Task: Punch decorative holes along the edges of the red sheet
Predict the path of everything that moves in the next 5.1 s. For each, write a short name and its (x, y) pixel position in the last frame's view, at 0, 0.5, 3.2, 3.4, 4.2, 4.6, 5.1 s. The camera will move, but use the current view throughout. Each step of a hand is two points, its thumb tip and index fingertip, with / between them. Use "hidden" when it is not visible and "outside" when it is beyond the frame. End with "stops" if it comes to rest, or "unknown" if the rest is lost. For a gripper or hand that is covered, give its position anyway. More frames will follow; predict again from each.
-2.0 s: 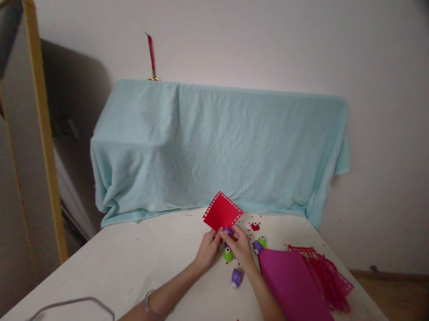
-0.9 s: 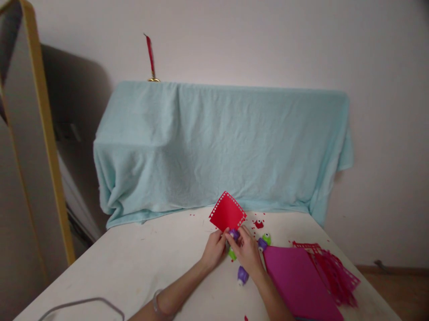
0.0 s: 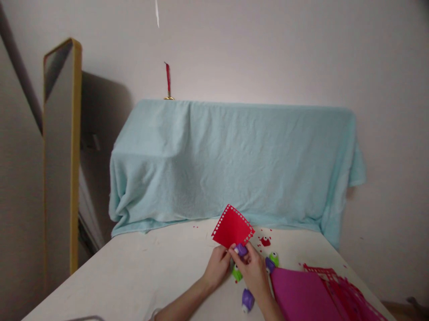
left hand: (235, 245)/(239, 254) (234, 245)/(238, 257) (236, 250)/(234, 264) (236, 251)/(233, 264) (237, 250)/(235, 269) (236, 247)/(235, 267) (233, 243)/(229, 261)

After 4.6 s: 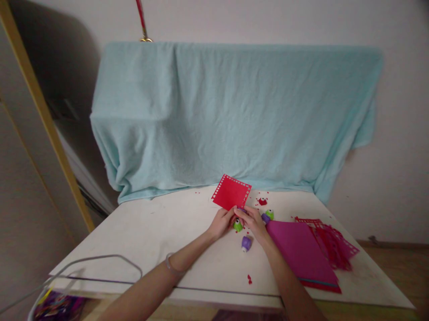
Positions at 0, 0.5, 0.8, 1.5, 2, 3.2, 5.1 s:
red paper sheet with punched edges: (231, 193) (226, 191) (219, 190) (221, 191) (222, 191) (223, 195) hidden
left hand: (236, 207)/(235, 222) (233, 204)/(230, 218) (227, 201)/(228, 215) (228, 202)/(230, 217) (229, 203)/(230, 216) (232, 204)/(234, 213) unknown
right hand: (238, 210)/(238, 216) (237, 208)/(238, 217) (243, 204)/(241, 215) (244, 204)/(237, 207) (242, 205)/(236, 209) (243, 203)/(242, 214) (243, 203)/(241, 211)

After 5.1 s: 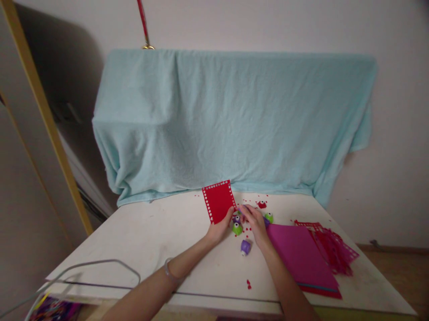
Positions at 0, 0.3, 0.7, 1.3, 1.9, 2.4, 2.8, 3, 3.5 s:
red paper sheet with punched edges: hidden (221, 201) (220, 201) (218, 200) (217, 200) (213, 200) (207, 199) (203, 199) (201, 199)
purple craft punch: (242, 209) (243, 208) (242, 209) (240, 212) (238, 213) (236, 217) (233, 219) (234, 220) (230, 220)
right hand: (242, 207)/(240, 215) (241, 207)/(239, 211) (239, 208)/(239, 205) (236, 212)/(235, 207) (236, 212)/(235, 213) (232, 216)/(230, 214) (230, 220)/(228, 214) stops

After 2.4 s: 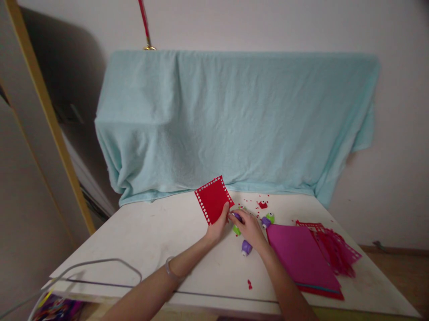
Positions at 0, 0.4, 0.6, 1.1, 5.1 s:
red paper sheet with punched edges: (214, 200) (207, 199) (204, 199) (201, 199) (223, 203)
red crab-shaped craft punch: (263, 205) (263, 205) (263, 205) (263, 205) (243, 207)
right hand: (233, 216)/(231, 214) (231, 220)/(228, 214) (230, 221)/(228, 213) (231, 219)/(229, 215) (238, 212)/(240, 203)

